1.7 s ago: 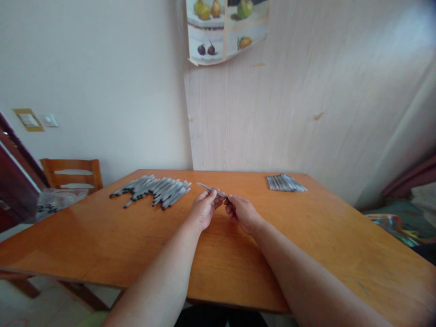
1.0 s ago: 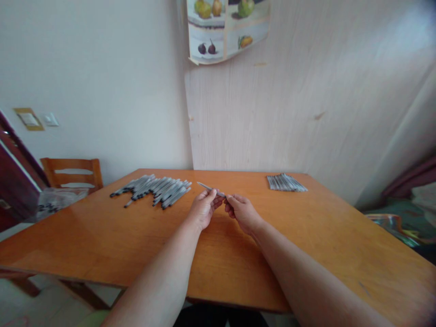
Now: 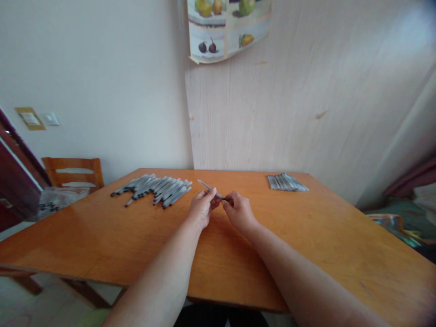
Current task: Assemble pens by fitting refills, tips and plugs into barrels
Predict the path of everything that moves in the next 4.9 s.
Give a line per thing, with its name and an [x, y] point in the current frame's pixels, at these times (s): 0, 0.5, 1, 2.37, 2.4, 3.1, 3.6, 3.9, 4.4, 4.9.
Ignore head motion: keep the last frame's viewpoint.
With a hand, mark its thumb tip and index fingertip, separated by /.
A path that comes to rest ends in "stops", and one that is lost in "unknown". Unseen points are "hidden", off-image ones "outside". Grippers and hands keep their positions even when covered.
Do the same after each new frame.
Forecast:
small black pen tip: hidden [224, 198] [224, 199] [224, 200] [224, 200] [224, 200] [225, 200] [225, 200] [224, 201] [233, 196]
right hand: [224, 202]/[225, 203] [224, 199]/[223, 205] [223, 198]/[224, 205] [222, 203]/[225, 202] [222, 203]/[225, 202] [225, 203]/[225, 203] [226, 204]/[225, 204] [227, 203]/[227, 203] [228, 204]/[227, 204] [235, 197]/[235, 197]

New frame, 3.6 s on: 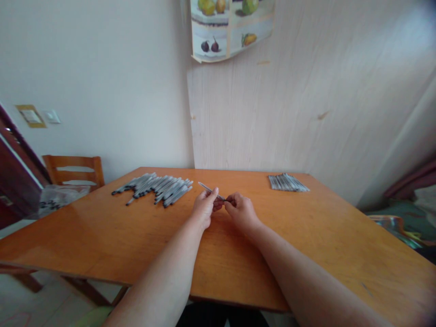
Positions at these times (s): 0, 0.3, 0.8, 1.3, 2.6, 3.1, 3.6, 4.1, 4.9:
translucent pen barrel: [211, 191] [212, 191] [209, 191] [204, 193] [204, 193] [208, 192] [207, 191] [178, 190] [204, 187]
thin black pen refill: hidden hidden hidden hidden hidden hidden [219, 200] [218, 199] [234, 202]
small black pen tip: [226, 200] [226, 200] [226, 200] [235, 195] [255, 199] stops
left hand: [220, 189]/[216, 195] [221, 191]/[219, 194] [218, 189]/[216, 194] [213, 189]/[211, 193] [213, 190]/[211, 194] [217, 191]/[215, 195] [216, 189]/[214, 194] [190, 184]/[192, 189] [210, 192]/[210, 196]
right hand: [227, 203]/[227, 203] [228, 203]/[228, 203] [229, 204]/[228, 203] [236, 197]/[236, 197] [261, 196]/[259, 197] [230, 201]/[231, 203] [228, 205]/[230, 208] [233, 205]/[233, 208] [237, 209]/[239, 214]

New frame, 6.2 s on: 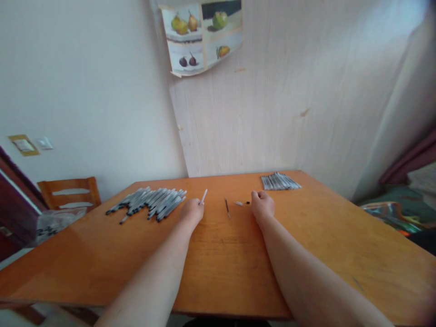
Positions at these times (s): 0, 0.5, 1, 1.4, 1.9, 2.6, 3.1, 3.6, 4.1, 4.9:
left hand: [205, 203]/[203, 210] [202, 201]/[200, 205] [203, 201]/[199, 206] [196, 200]/[195, 206] [173, 197]/[173, 196] [171, 211]/[170, 211] [170, 213]/[170, 214] [168, 212]/[166, 210] [168, 211]/[166, 209] [174, 200]/[173, 206]
right hand: [255, 192]/[253, 200] [253, 193]/[252, 200] [254, 192]/[252, 199] [254, 192]/[252, 200] [254, 193]/[253, 201] [254, 194]/[253, 202] [254, 195]/[254, 203] [253, 194]/[254, 203] [255, 191]/[254, 200] [243, 191]/[246, 202]

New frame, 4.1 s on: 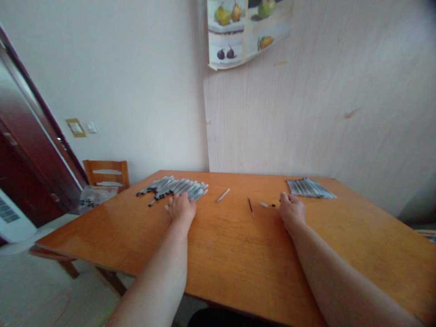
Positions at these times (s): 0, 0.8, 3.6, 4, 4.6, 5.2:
black smartphone: hidden hidden [143, 324] outside outside outside
left hand: [191, 200]/[189, 198] [199, 190]/[197, 195] outside outside outside outside/[129, 320]
right hand: [282, 193]/[280, 202] [271, 191]/[273, 203] outside outside outside outside

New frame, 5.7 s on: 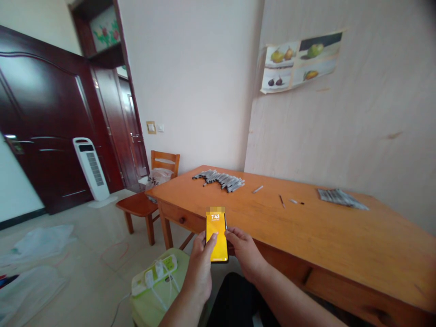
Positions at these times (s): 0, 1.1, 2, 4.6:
black smartphone: [217, 236] [223, 233] [225, 228] [231, 234]
left hand: [215, 237]/[213, 230] [209, 232]/[217, 225] [207, 226]/[219, 222] [225, 238]/[222, 232]
right hand: [224, 231]/[220, 234] [235, 226]/[232, 238] [233, 230]/[227, 229] unknown

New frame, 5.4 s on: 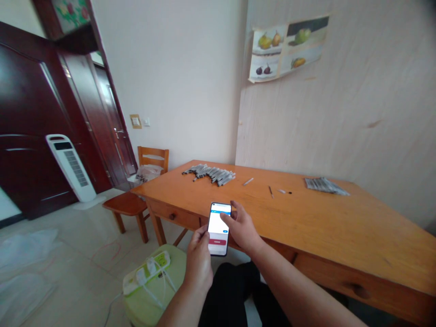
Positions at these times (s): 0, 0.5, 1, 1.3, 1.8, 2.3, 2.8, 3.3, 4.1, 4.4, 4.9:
black smartphone: [219, 229] [216, 228] [216, 226] [217, 226] [216, 226] [214, 226] [213, 224] [211, 221] [200, 230] [196, 234] [181, 243]
left hand: [212, 231]/[210, 226] [208, 229]/[207, 224] [208, 229]/[206, 224] [209, 229]/[207, 223] [208, 229]/[207, 223] [207, 229]/[205, 223] [206, 227]/[204, 222] [203, 224]/[201, 220] [212, 237]/[198, 227] [211, 246]/[197, 232] [196, 256]/[184, 244]
right hand: [223, 215]/[229, 202] [225, 223]/[222, 220] [223, 227]/[223, 229] [224, 226]/[224, 229] [224, 226]/[225, 230] [223, 228]/[222, 229] [223, 230]/[219, 228] [222, 243]/[216, 237] [218, 259]/[206, 249] [216, 265]/[201, 257] [215, 248]/[206, 235]

